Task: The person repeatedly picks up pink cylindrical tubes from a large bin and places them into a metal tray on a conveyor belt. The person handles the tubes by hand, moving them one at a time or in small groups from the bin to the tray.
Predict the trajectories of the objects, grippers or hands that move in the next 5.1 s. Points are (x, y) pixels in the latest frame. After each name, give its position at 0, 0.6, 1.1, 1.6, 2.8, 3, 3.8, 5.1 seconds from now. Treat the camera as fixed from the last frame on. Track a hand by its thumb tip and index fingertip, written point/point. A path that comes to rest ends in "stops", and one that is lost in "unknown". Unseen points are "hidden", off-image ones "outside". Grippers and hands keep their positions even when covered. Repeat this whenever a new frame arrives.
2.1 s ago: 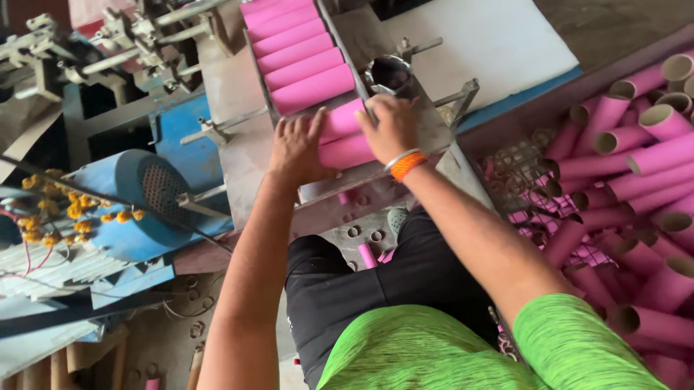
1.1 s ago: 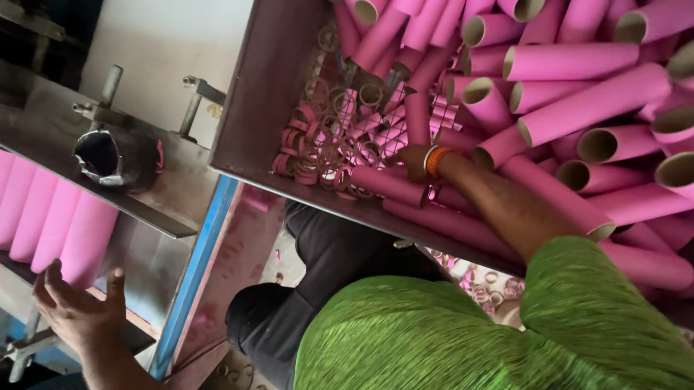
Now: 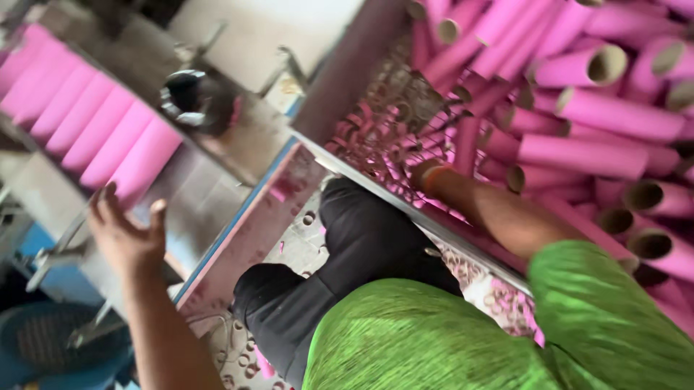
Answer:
pair of pink tubes: hidden (282, 51) (182, 172) (156, 173) (85, 134) stops
pair of pink tubes: hidden hidden hidden hidden (354, 53) (229, 99) (191, 158) (120, 149)
left hand: (164, 200)/(112, 188) (150, 217)/(90, 193) (196, 212)/(145, 181) (176, 212)/(121, 190) (160, 190)/(108, 177) (144, 210)/(70, 189) (199, 202)/(115, 155) (177, 199)/(120, 180)
right hand: (417, 184)/(418, 180) (305, 15)/outside (251, 124)/(251, 113) (490, 139)/(485, 126) (382, 15)/(372, 5) (234, 66)/(214, 49) (170, 139)/(158, 119) (524, 17)/outside

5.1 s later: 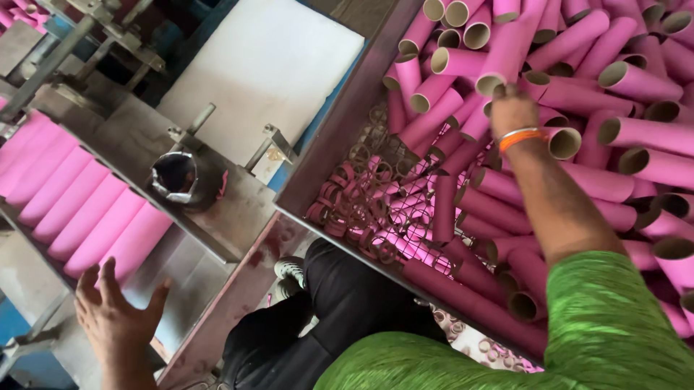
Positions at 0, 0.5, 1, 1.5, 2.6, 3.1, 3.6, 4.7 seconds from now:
pink cardboard tube: hidden (287, 192) (155, 253) (109, 274) hidden hidden hidden hidden
pink cardboard tube: hidden (252, 159) (144, 153) (123, 156) hidden hidden hidden hidden
pair of pink tubes: hidden hidden hidden hidden hidden hidden (313, 92) (147, 251)
left hand: (167, 282)/(110, 267) (160, 281)/(101, 262) (174, 274)/(128, 254) (154, 277)/(79, 267) (133, 288)/(95, 281) (134, 288)/(99, 282) (134, 306)/(77, 287) (179, 280)/(120, 251)
right hand: (494, 103)/(501, 88) (314, 146)/(304, 135) (168, 98)/(136, 106) (101, 102)/(94, 110) (446, 194)/(442, 188) (474, 186)/(474, 181) (356, 104)/(364, 98) (269, 189)/(263, 171)

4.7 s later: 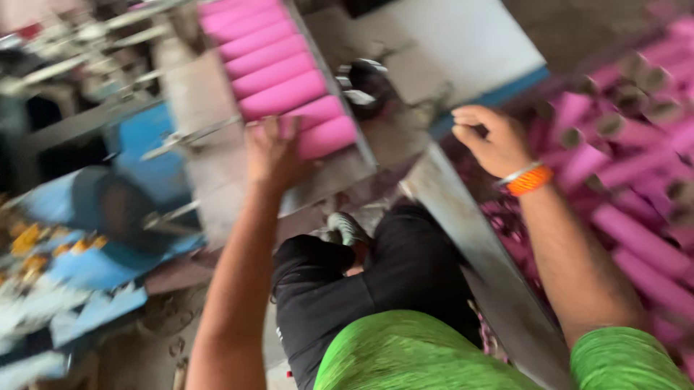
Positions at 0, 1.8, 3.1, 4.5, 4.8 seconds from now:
pair of pink tubes: (311, 129) (273, 78) stops
pair of pink tubes: hidden (538, 115) (283, 99) stops
pair of pink tubes: hidden hidden hidden (570, 188) (428, 114)
left hand: (318, 167)/(294, 116) (314, 155)/(278, 118) (283, 156)/(261, 121) (301, 155)/(271, 124) (317, 166)/(281, 119)
right hand: (456, 131)/(458, 115) (595, 116)/(594, 102) (515, 231)/(521, 217) (611, 174)/(611, 175) (481, 95)/(503, 67)

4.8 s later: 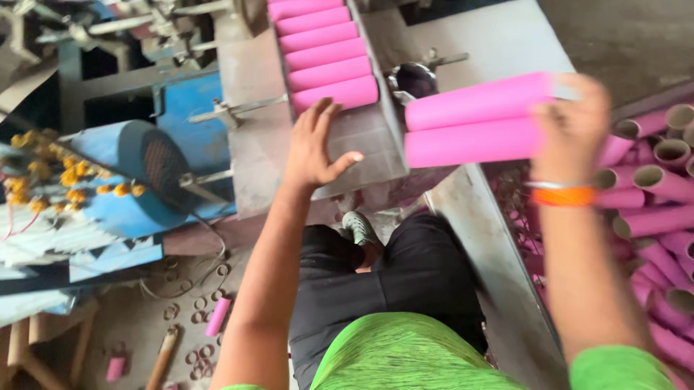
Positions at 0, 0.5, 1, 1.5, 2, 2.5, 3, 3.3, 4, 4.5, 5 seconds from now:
pair of pink tubes: (477, 122) (354, 125) (329, 114) (320, 100) (337, 75) stops
pair of pink tubes: hidden hidden hidden hidden (561, 252) (613, 187) (358, 136) (357, 131) (334, 114) (335, 75) (335, 75)
pair of pink tubes: hidden hidden hidden hidden hidden hidden hidden hidden hidden (567, 265) (617, 163)
left hand: (363, 156)/(336, 105) (351, 161)/(333, 118) (304, 140)/(291, 114) (288, 137)/(281, 117) (309, 140)/(299, 117) (336, 150)/(320, 121) (367, 172)/(342, 131) (352, 168)/(335, 128) (312, 141)/(299, 116) (307, 143)/(288, 122) (350, 147)/(325, 118)
right hand: (538, 111)/(567, 85) (466, 126)/(474, 116) (600, 290)/(608, 284) (558, 287)/(576, 272) (586, 258)/(612, 244) (670, 200)/(669, 196) (389, 119)/(396, 101) (509, 136)/(518, 124) (554, 277)/(569, 261) (607, 263)/(621, 248) (670, 177)/outside

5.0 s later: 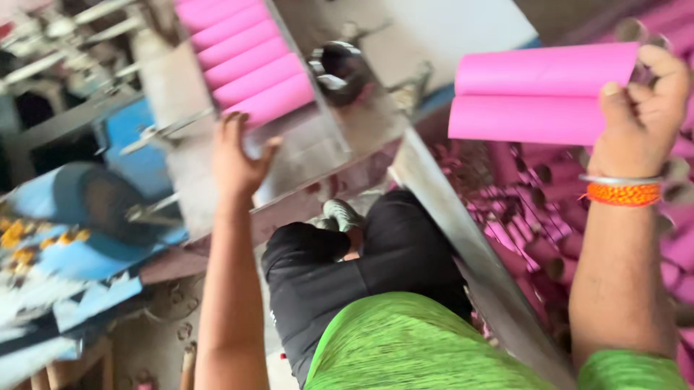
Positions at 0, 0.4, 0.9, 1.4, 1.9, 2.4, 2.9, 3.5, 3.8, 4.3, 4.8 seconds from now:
pair of pink tubes: (542, 94) (292, 133) (285, 124) (259, 106) (259, 106) (259, 106) (259, 106) (259, 106) hidden hidden hidden
pair of pink tubes: hidden hidden hidden hidden (548, 162) (490, 183) (464, 85) (286, 128) (282, 107) (256, 76) (256, 76)
left hand: (278, 142)/(245, 118) (298, 171)/(266, 129) (288, 163)/(268, 127) (269, 154)/(244, 137) (272, 153)/(254, 129) (272, 160)/(250, 133) (274, 153)/(245, 129) (294, 164)/(270, 134) (285, 148)/(269, 119) (248, 144)/(230, 127) (254, 142)/(235, 124)
right hand: (587, 98)/(615, 70) (309, 112)/(308, 87) (524, 154)/(531, 144) (501, 169)/(528, 160) (583, 152)/(610, 134) (516, 181)/(522, 182) (516, 73)/(529, 51) (379, 97)/(385, 90) (551, 157)/(555, 152) (518, 231)/(512, 222) (517, 243)/(515, 237)

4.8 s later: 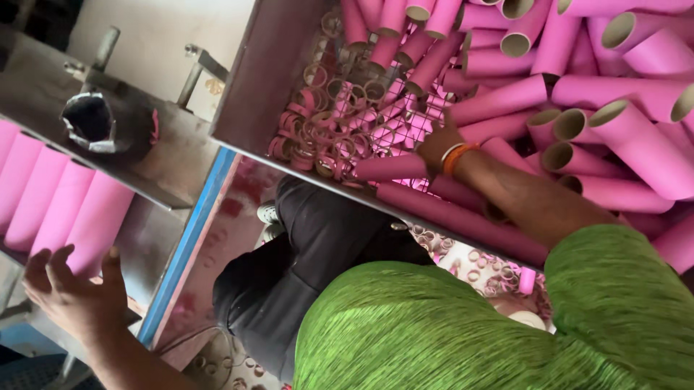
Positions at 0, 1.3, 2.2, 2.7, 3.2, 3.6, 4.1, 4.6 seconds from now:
pair of pink tubes: hidden (141, 214) (83, 226) stops
pair of pink tubes: hidden hidden hidden hidden (359, 80) (389, 57) (119, 244) (123, 237)
left hand: (113, 263)/(77, 264) (160, 272)/(91, 260) (93, 282)/(45, 290) (114, 274)/(79, 282) (125, 265)/(80, 272) (128, 271)/(78, 276) (143, 277)/(80, 269) (165, 254)/(113, 244)
right hand: (431, 154)/(428, 149) (160, 169)/(137, 174) (426, 106)/(423, 89) (408, 108)/(406, 90) (392, 97)/(391, 88) (417, 21)/(413, 16) (124, 187)/(103, 183) (304, 85)/(303, 78)

